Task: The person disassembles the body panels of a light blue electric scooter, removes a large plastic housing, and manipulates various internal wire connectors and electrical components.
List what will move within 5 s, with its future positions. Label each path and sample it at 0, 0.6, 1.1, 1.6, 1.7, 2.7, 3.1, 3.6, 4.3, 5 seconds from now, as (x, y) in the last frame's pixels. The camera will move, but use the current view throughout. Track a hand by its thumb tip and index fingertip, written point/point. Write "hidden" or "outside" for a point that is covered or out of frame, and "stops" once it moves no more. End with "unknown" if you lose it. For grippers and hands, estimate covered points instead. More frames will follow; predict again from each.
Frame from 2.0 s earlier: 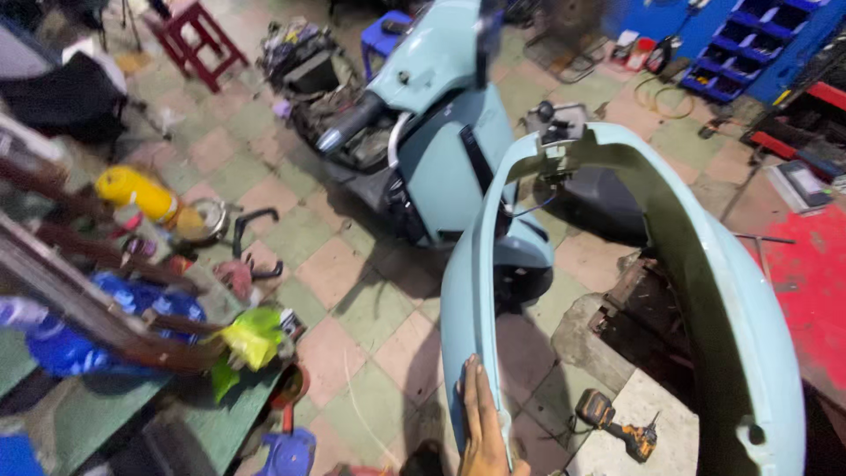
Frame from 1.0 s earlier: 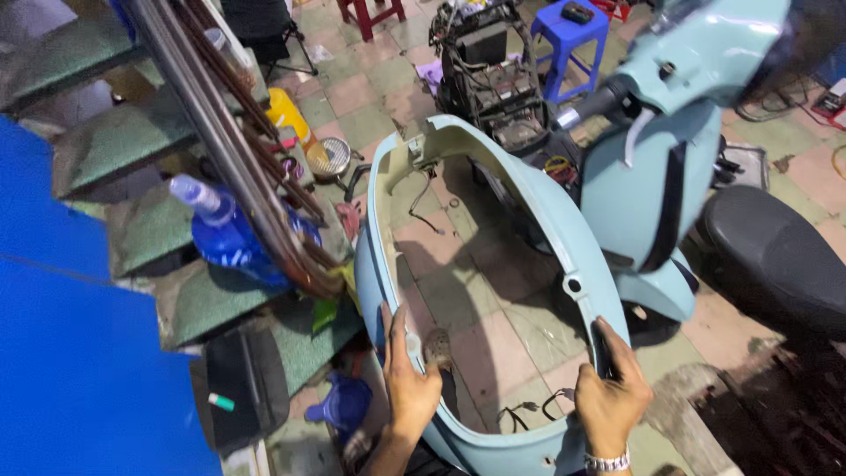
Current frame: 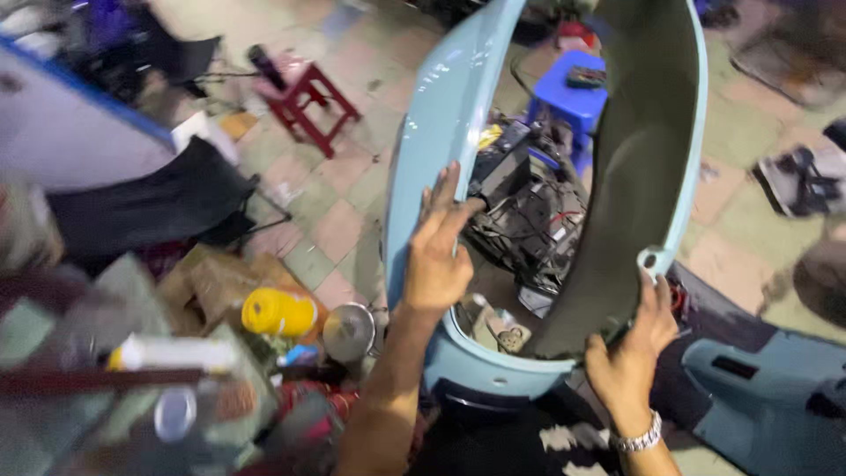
light blue scooter rear body housing: (542, 198) (493, 106) (480, 125) (497, 127) (494, 113) (485, 80) stops
left hand: (456, 245)/(482, 206) (456, 66)/(479, 51) (497, 71)/(512, 69) (488, 87)/(503, 88) (477, 69)/(492, 69) outside outside outside outside outside
right hand: (602, 337)/(654, 275) (435, 176)/(478, 156) (423, 143)/(448, 138) (471, 142)/(489, 149) (479, 136)/(496, 146) outside/(414, 2) outside outside outside outside

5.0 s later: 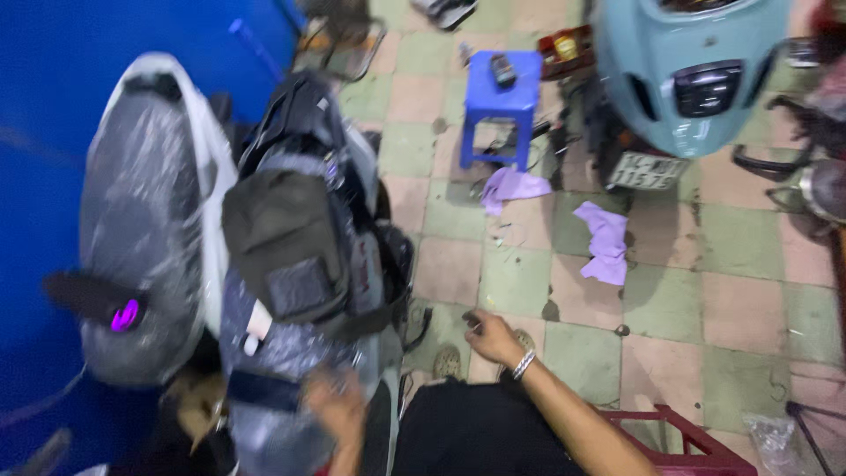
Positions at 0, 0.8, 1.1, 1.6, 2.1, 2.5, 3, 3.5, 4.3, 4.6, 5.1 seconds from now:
left hand: (349, 370)/(335, 366) (360, 370)/(348, 359) (412, 367)/(408, 356) (421, 348)/(421, 341) (459, 281)/(461, 277) (510, 215)/(513, 212) (480, 124)/(481, 124) (400, 11)/(401, 11) outside outside outside
right hand: (467, 334)/(466, 317) (442, 356)/(440, 338) (451, 350)/(450, 334) (460, 341)/(461, 324) (471, 314)/(476, 300) (515, 237)/(518, 225) (491, 154)/(490, 148) (431, 27)/(431, 28) outside outside outside

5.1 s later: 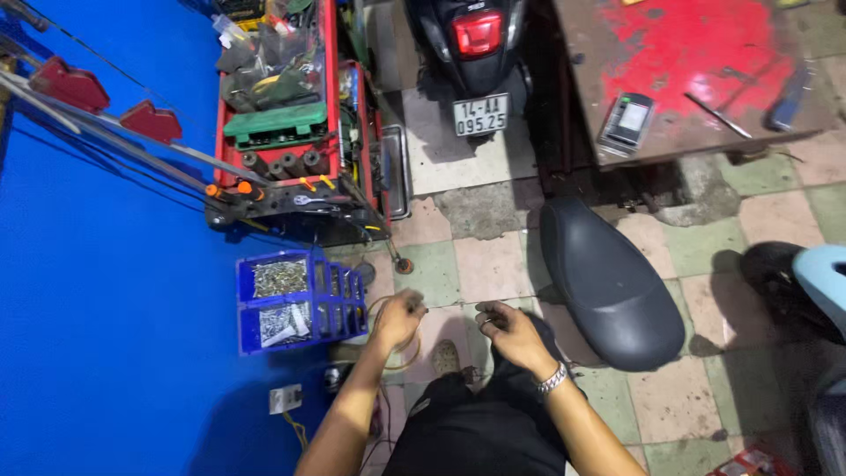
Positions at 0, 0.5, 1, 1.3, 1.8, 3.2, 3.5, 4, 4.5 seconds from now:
left hand: (426, 308)/(423, 297) (452, 204)/(449, 202) (438, 143)/(435, 144) (363, 81)/(347, 80) (327, 85)/(319, 90) (325, 93)/(315, 103) (321, 94)/(315, 103) (320, 96)/(320, 105) (339, 95)/(327, 94)
right hand: (485, 326)/(481, 310) (470, 191)/(462, 186) (455, 146)/(449, 144) (457, 162)/(452, 162) (444, 167)/(438, 167) (410, 113)/(411, 121) (410, 117)/(411, 126) stops

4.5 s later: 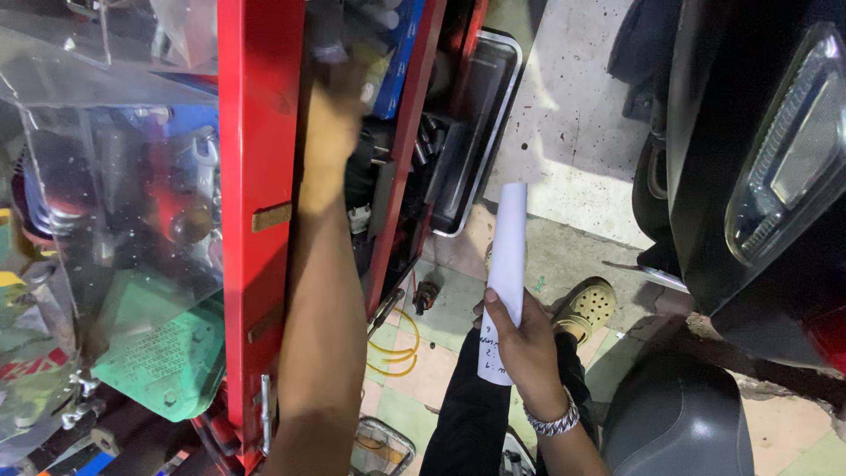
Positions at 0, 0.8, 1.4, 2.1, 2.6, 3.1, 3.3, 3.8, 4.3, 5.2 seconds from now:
curled white sticker sheet: (504, 283) (537, 366) outside outside outside outside outside outside outside outside
clear blue plastic supply box: (370, 59) (466, 51) hidden outside outside outside outside outside outside hidden
small clear plastic bag: hidden (426, 75) (426, 75) (426, 75) outside (782, 339) (750, 269) (702, 318) (698, 252) hidden
left hand: (351, 67)/(317, 49) (484, 177)/(481, 158) outside outside unknown
right hand: (489, 293)/(484, 299) (512, 401)/(515, 385) outside outside outside outside outside outside outside outside

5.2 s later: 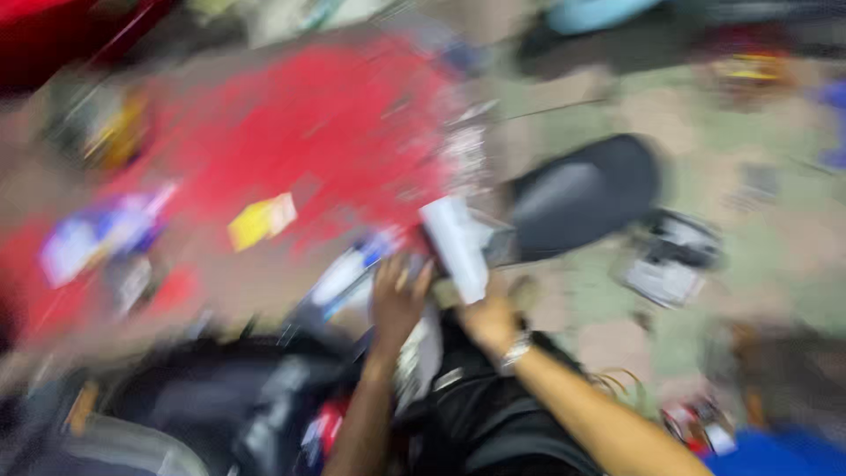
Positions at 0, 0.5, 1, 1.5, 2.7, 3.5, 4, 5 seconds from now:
curled white sticker sheet: (456, 247) (662, 254) outside outside outside outside outside outside
left hand: (423, 276)/(412, 256) (609, 274)/(609, 246) outside outside outside outside outside outside
right hand: (455, 292)/(474, 270) (693, 318)/(709, 290) outside outside outside outside outside outside

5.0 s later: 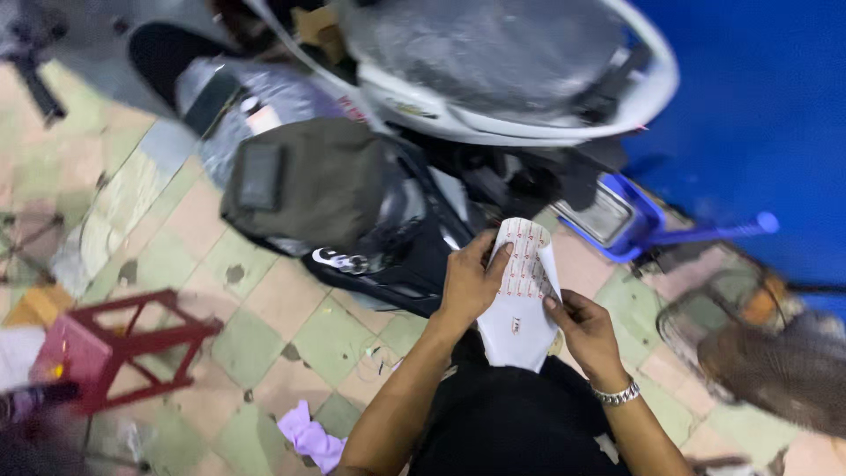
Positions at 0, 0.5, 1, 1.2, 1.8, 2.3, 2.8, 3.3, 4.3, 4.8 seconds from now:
curled white sticker sheet: (518, 294) (727, 388) outside outside outside outside outside outside outside outside
left hand: (516, 252)/(507, 235) (733, 353)/(726, 348) outside outside outside outside outside outside outside outside
right hand: (549, 301)/(547, 292) (783, 394)/(767, 377) outside outside outside outside outside outside outside outside

